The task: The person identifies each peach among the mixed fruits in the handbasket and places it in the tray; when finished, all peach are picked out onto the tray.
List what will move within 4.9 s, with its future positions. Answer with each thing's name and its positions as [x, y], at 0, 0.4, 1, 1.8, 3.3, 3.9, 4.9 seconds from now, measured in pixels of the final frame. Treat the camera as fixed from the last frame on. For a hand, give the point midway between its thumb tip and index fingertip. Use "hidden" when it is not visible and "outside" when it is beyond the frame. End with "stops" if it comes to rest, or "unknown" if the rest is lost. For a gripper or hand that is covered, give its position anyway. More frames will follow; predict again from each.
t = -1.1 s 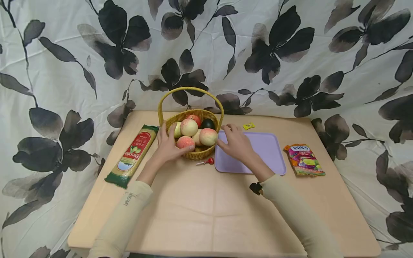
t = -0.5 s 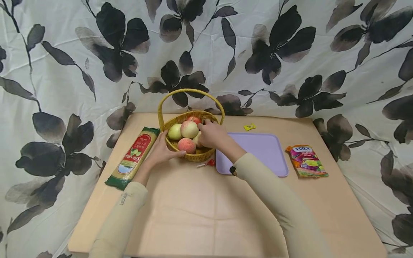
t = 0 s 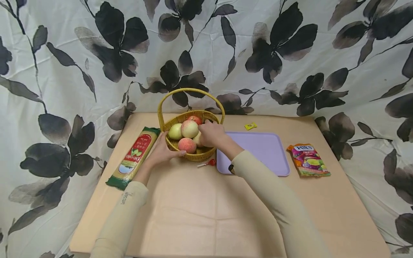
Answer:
pale yellow peach with pink blush: [208, 136] [207, 135] [222, 138] [228, 160] [223, 161] stops
right hand: [199, 134] [204, 134] [219, 136] [224, 156] [221, 160] [214, 145] [182, 130]

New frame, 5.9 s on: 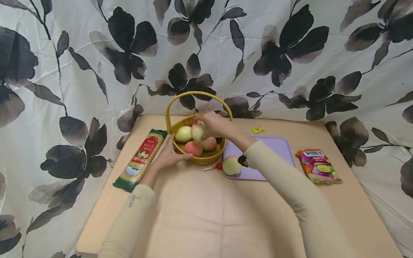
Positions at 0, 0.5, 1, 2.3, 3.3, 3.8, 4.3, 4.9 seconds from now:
pale yellow peach with pink blush: [199, 131] [231, 138] [254, 159] [251, 169] [256, 168] stops
right hand: [196, 133] [229, 140] [251, 158] [249, 168] [223, 149] [194, 141] [189, 150] [189, 152]

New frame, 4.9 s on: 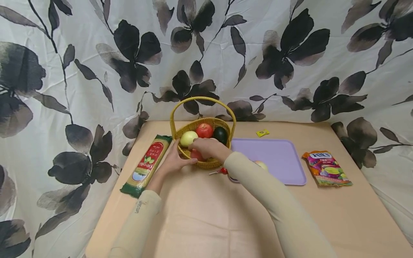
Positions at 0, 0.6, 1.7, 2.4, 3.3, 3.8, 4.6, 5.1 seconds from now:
reddish-pink peach: [198, 154] [197, 152] [244, 147] [278, 162] [278, 172] stops
right hand: [193, 157] [193, 154] [243, 149] [276, 163] [275, 172] [275, 172] [264, 158] [225, 147]

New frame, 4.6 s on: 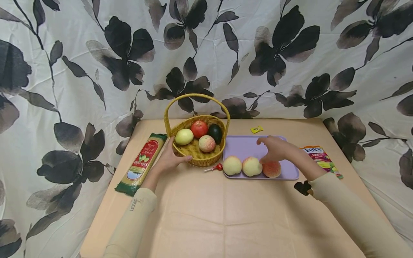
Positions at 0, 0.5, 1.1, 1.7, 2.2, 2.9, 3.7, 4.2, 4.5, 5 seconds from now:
cream and pink mottled peach: [207, 143] [207, 143] [205, 144] [207, 147] [208, 149] [206, 142] [254, 139] [291, 149] [294, 159] [290, 167]
right hand: [258, 154] [219, 144] [199, 142] [203, 145] [201, 150] [202, 142] [249, 138] [286, 148] [290, 158] [286, 168]

